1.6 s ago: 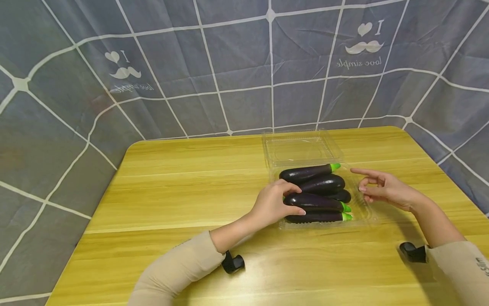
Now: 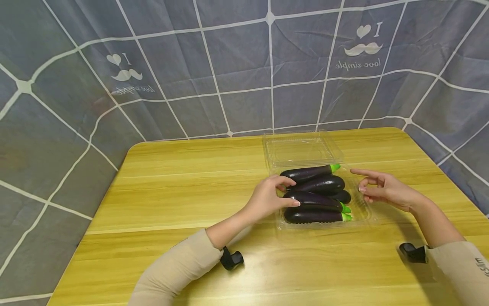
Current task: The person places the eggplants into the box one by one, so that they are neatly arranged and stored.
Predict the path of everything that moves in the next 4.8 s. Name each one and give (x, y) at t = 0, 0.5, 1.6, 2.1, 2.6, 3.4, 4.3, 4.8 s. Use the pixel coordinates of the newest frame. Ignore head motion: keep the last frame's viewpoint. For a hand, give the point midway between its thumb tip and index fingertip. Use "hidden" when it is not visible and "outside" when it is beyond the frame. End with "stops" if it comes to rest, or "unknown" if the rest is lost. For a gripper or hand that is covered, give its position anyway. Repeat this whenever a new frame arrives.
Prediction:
left hand: (296, 195) (284, 179) (268, 165) (269, 164) (269, 163) (265, 158) (264, 162) (267, 164)

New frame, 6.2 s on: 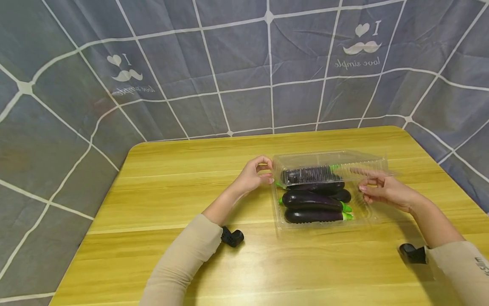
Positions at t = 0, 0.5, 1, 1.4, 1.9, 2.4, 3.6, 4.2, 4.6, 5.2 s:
left hand: (269, 177) (271, 181) (269, 182) (267, 183) (267, 183) (268, 188) (275, 200) stops
right hand: (355, 181) (354, 181) (359, 181) (359, 180) (364, 178) (366, 182) (366, 191) (368, 192) (368, 195) (367, 196)

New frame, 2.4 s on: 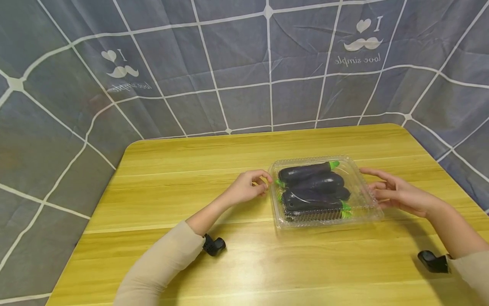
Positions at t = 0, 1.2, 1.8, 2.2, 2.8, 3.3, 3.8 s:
left hand: (267, 186) (274, 199) stops
right hand: (366, 181) (366, 190) (368, 191) (367, 194) stops

